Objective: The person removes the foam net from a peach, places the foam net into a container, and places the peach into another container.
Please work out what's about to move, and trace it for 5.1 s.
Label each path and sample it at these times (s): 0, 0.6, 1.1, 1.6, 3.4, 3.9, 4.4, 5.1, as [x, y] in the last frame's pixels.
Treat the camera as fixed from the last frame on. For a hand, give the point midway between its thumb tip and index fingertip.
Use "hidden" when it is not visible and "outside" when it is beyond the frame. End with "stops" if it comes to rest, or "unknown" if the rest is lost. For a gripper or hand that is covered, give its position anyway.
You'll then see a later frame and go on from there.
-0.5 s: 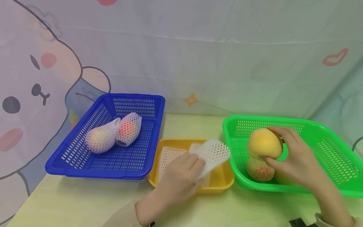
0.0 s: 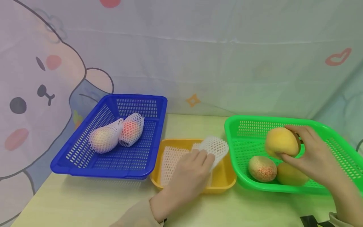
yellow peach: [282, 143] [300, 144] [307, 147] [308, 150] hidden [320, 172] [323, 176] [323, 176]
white foam net: [212, 152] [211, 148] [210, 152] [210, 156] [213, 166] stops
left hand: [205, 159] [213, 156] [214, 161] [223, 176] [225, 182] [224, 173] [216, 158] [206, 148]
right hand: [276, 141] [292, 141] [296, 142] [298, 145] unknown

